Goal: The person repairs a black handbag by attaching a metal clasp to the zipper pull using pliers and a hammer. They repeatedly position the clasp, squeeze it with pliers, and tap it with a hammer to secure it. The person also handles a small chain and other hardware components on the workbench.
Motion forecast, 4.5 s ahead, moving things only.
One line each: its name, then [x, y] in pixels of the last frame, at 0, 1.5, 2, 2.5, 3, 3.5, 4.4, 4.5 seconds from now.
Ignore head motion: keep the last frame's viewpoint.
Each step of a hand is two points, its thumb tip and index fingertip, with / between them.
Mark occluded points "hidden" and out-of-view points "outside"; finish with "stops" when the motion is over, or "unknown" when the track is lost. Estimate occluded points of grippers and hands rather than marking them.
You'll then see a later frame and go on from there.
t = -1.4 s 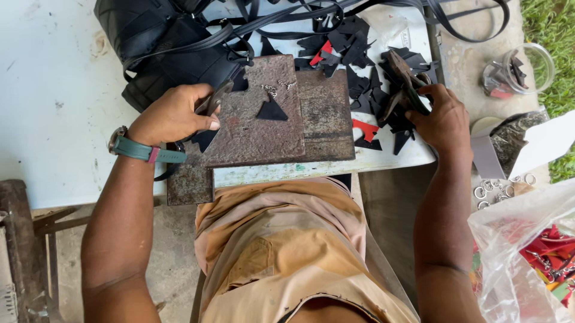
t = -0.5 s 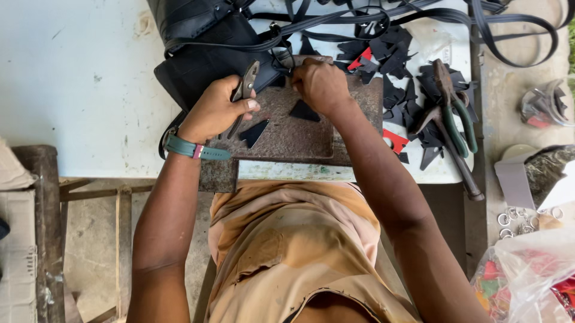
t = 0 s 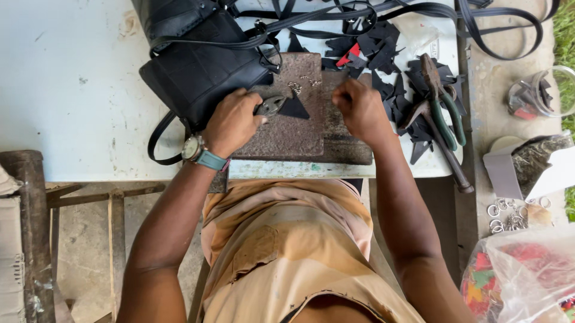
green-handled pliers: [440, 99] [440, 99] [440, 99] [434, 96] [460, 94] [360, 135] [379, 134] [386, 134]
small metal jump ring: hidden [328, 120] [323, 126] [330, 116] [337, 105] [346, 93] hidden hidden
left hand: [266, 119]/[259, 104] [312, 117]/[313, 106] [315, 129]/[319, 122] [290, 104]/[287, 101] [307, 81]/[308, 83] [337, 97]/[336, 94] [273, 66]/[271, 48] [261, 77]/[257, 69]
right hand: [336, 95]/[335, 92] [332, 125]/[351, 117] [325, 129]/[342, 118] [415, 111]/[444, 90] [437, 128]/[441, 117] [358, 173]/[344, 155] [373, 171]/[368, 163] [377, 169]/[372, 162]

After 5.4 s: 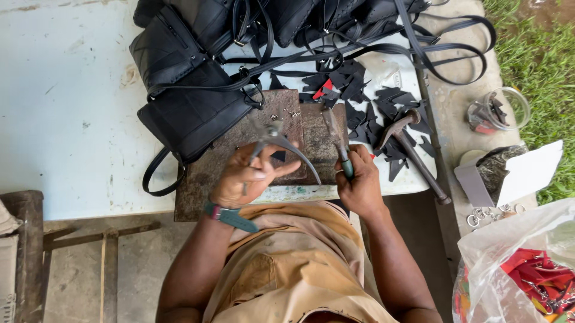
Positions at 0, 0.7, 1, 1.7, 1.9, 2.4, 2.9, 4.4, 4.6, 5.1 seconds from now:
green-handled pliers: [341, 146] [341, 132] [342, 135] [343, 139] [344, 137] [346, 134] [356, 137] [329, 148] [330, 149] [340, 151]
bare metal slip-joint pliers: [274, 148] [270, 110] [271, 113] [267, 118] [269, 116] [278, 122] [285, 132] [279, 118] [280, 119] [274, 126]
small metal jump ring: hidden [314, 92] [312, 96] [310, 104] [312, 104] [316, 100] [324, 112] [320, 101] [320, 102] [314, 114]
left hand: [265, 175]/[267, 163] [259, 131]/[266, 113] [263, 136]/[259, 119] [257, 131]/[245, 116] [255, 120]/[246, 105] [276, 131]/[261, 120] [277, 143]/[264, 139] [271, 120]/[261, 125] [272, 122]/[261, 125] [264, 139]/[253, 130]
right hand: [344, 173]/[341, 167] [348, 166]/[346, 164] [350, 170]/[349, 167] [356, 170]/[354, 167] [358, 167]/[357, 165] [355, 162]/[354, 162] [364, 151]/[359, 142] [320, 189]/[316, 176] [324, 190]/[320, 184] [352, 187]/[344, 182]

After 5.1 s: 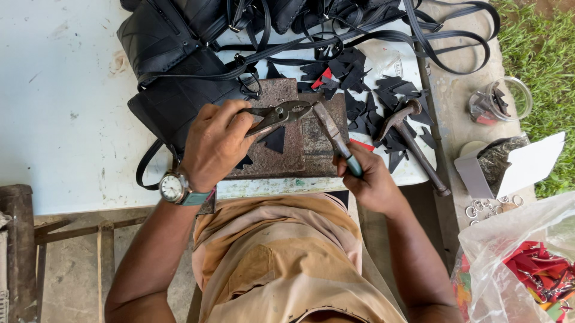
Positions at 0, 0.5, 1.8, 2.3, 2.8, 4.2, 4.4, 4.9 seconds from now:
green-handled pliers: [340, 143] [347, 149] [343, 156] [334, 161] [330, 159] [329, 161] [329, 160] [334, 153]
bare metal slip-joint pliers: [272, 117] [264, 127] [230, 140] stops
black triangular leather tab: [275, 140] [275, 140] [277, 138] [296, 130] [290, 135] [291, 135] [295, 134] [299, 131]
small metal jump ring: [314, 104] [309, 125] [320, 127] [309, 130] [306, 125] [306, 125] [310, 124] [315, 119]
left hand: [262, 130]/[250, 121] [248, 131]/[234, 128] [277, 146]/[264, 135] [300, 131]/[299, 118] [304, 132]/[301, 123] [304, 139]/[304, 131] [306, 146]/[299, 133] [217, 113]/[228, 111]
right hand: [351, 179]/[343, 174] [368, 175]/[366, 173] [353, 185]/[351, 182] [344, 189]/[342, 187] [340, 189]/[337, 186] [338, 195]/[331, 188] [333, 191]/[329, 187] [339, 186]/[334, 181]

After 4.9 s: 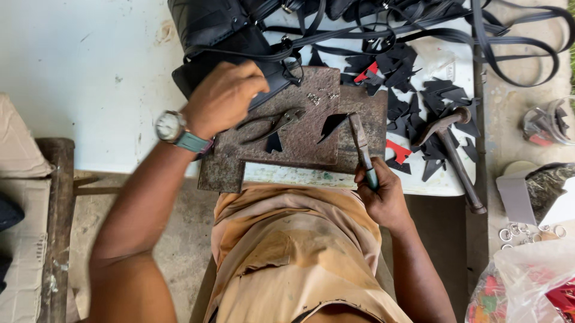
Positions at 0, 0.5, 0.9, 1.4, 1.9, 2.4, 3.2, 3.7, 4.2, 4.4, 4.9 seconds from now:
green-handled pliers: [364, 153] [361, 153] [351, 153] [326, 129] [373, 144] [439, 163] [414, 158] [405, 143] [402, 145] [397, 145] [383, 142]
black handbag with strap: [232, 65] [231, 74] [245, 62] [238, 88] [240, 49] [431, 74] [444, 57] [446, 54] [445, 60] [449, 61] [424, 73]
black triangular leather tab: [332, 125] [328, 124] [317, 126] [328, 120] [340, 113] [425, 133] [392, 125] hidden hidden hidden hidden
small metal jump ring: [349, 115] [346, 113] [333, 115] hidden hidden hidden hidden [391, 99] [398, 98] hidden hidden
left hand: [253, 95]/[264, 94] [247, 123]/[246, 122] [240, 102]/[244, 100] [249, 116]/[259, 107] [223, 91]/[246, 75] [392, 96]/[406, 97] [394, 84]/[391, 80] [395, 87]/[394, 84] [400, 97]/[399, 93] [408, 111]/[403, 93] [399, 94]/[397, 95]
right hand: [363, 186]/[359, 181] [361, 186]/[357, 181] [355, 185]/[350, 180] [334, 162]/[330, 158] [373, 179]/[367, 172] [420, 197]/[420, 189] [406, 190]/[405, 183] [403, 176]/[401, 170] [387, 182]/[388, 176] [379, 177]/[380, 170] [361, 176]/[362, 166]

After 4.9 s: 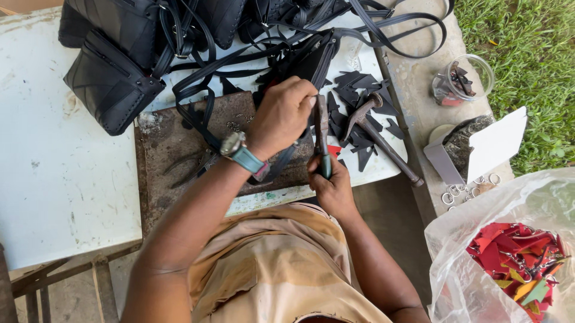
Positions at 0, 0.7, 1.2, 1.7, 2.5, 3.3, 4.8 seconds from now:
green-handled pliers: [323, 140] [371, 132] [375, 131] [377, 129] [363, 116] [345, 111] [359, 133]
black handbag with strap: [301, 85] [322, 112] [322, 109] [324, 112] [322, 106] [321, 114] [304, 118]
left hand: [315, 96]/[314, 97] [316, 121]/[314, 119] [319, 121]/[316, 119] [319, 123]/[319, 121] [318, 125]/[315, 122] [317, 127]/[317, 123] [295, 133]/[293, 127]
right hand: [314, 178]/[311, 169] [389, 150]/[378, 132] [393, 147]/[390, 139] [400, 138]/[393, 124] [341, 151]/[345, 139] [324, 130]/[335, 120] [382, 143]/[376, 128]

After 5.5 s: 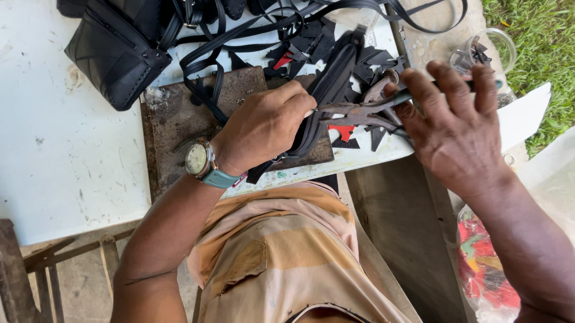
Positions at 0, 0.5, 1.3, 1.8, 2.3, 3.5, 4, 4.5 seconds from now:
green-handled pliers: [382, 111] [383, 113] [382, 118] [382, 123] [380, 123] [373, 135] stops
black handbag with strap: [322, 99] [324, 112] [325, 110] [326, 113] [323, 91] [335, 81] [337, 81] [329, 79]
left hand: [302, 109]/[309, 106] [311, 116]/[309, 114] [309, 116]/[305, 115] [307, 123]/[303, 120] [295, 132]/[297, 128] [300, 134]/[302, 127] [299, 134]/[302, 126] [295, 134]/[296, 129]
right hand: [407, 114]/[399, 96] [411, 116]/[408, 105] [407, 125]/[403, 108] [414, 130]/[419, 128] [411, 124]/[404, 118] [411, 154]/[390, 135] [410, 161]/[391, 132] [408, 154]/[389, 139]

